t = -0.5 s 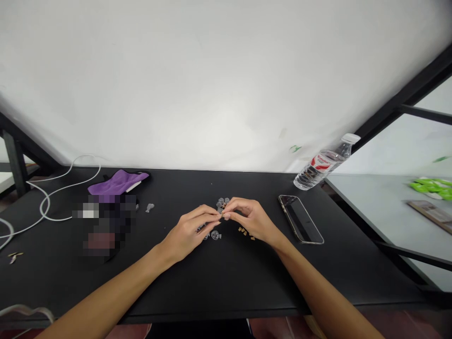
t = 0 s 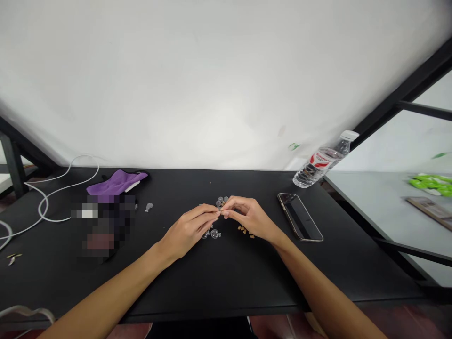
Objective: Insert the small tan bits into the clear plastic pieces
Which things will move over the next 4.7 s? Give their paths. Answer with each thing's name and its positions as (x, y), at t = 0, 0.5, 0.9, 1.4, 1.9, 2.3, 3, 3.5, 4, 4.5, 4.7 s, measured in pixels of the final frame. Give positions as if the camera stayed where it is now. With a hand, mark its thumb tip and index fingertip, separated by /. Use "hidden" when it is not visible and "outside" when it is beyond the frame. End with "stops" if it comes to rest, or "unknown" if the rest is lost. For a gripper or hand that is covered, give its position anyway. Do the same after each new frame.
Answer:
clear plastic piece: (220, 213) (228, 214) (231, 207) (231, 207) hidden hidden hidden hidden hidden hidden hidden
small tan bit: (222, 212) (232, 211) (235, 208) (235, 208) hidden hidden hidden hidden hidden hidden hidden
clear plastic piece: hidden hidden hidden (207, 204) (218, 209) (220, 211) (219, 211) (218, 211) (217, 212) (217, 212) (223, 202)
small tan bit: hidden hidden hidden (242, 217) (229, 210) (224, 212) (224, 211) (221, 210) (220, 212) (221, 211) (227, 202)
left hand: (213, 221)/(224, 216) (205, 209)/(210, 207) (203, 208)/(210, 205) (207, 204)/(209, 202) (215, 211)/(214, 208) (219, 216)/(217, 212) (218, 213)/(215, 211) (217, 214)/(214, 211) (216, 215)/(214, 212) (218, 216)/(216, 215) (214, 213)/(214, 201)
right hand: (223, 211)/(222, 213) (232, 210)/(234, 214) (240, 213)/(243, 215) (241, 217)/(244, 220) (234, 213)/(233, 211) (227, 215)/(227, 212) (226, 212)/(222, 210) (224, 211)/(221, 211) (222, 213)/(219, 213) (221, 213)/(222, 216) (229, 203)/(227, 204)

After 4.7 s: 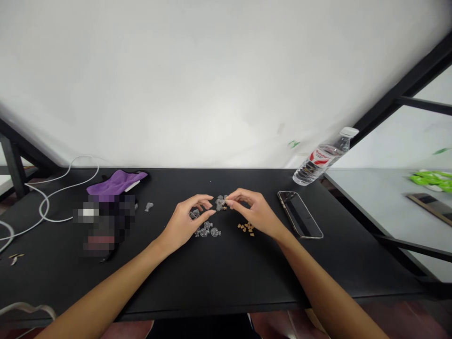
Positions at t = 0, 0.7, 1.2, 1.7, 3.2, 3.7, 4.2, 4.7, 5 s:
clear plastic piece: (222, 201) (236, 198) (236, 200) hidden hidden hidden hidden hidden hidden
small tan bit: (226, 201) (240, 198) hidden hidden hidden hidden hidden hidden hidden
clear plastic piece: hidden (214, 228) (213, 212) (215, 211) (213, 207) (216, 208) (225, 211) stops
small tan bit: hidden hidden (239, 225) (220, 209) (218, 208) (219, 208) (228, 208) (228, 212) (228, 212)
left hand: (213, 211)/(214, 200) (217, 232)/(217, 228) (214, 214)/(215, 210) (217, 215)/(214, 210) (215, 211)/(211, 208) (214, 211)/(214, 210) (212, 217)/(209, 214) (214, 228)/(208, 225) (212, 225)/(208, 222)
right hand: (228, 201)/(227, 203) (241, 197)/(243, 201) (237, 225)/(240, 224) (220, 210)/(221, 209) (220, 209)/(218, 210) (220, 208)/(220, 213) (229, 207)/(230, 211) (241, 204)/(243, 207) (241, 225)/(241, 223)

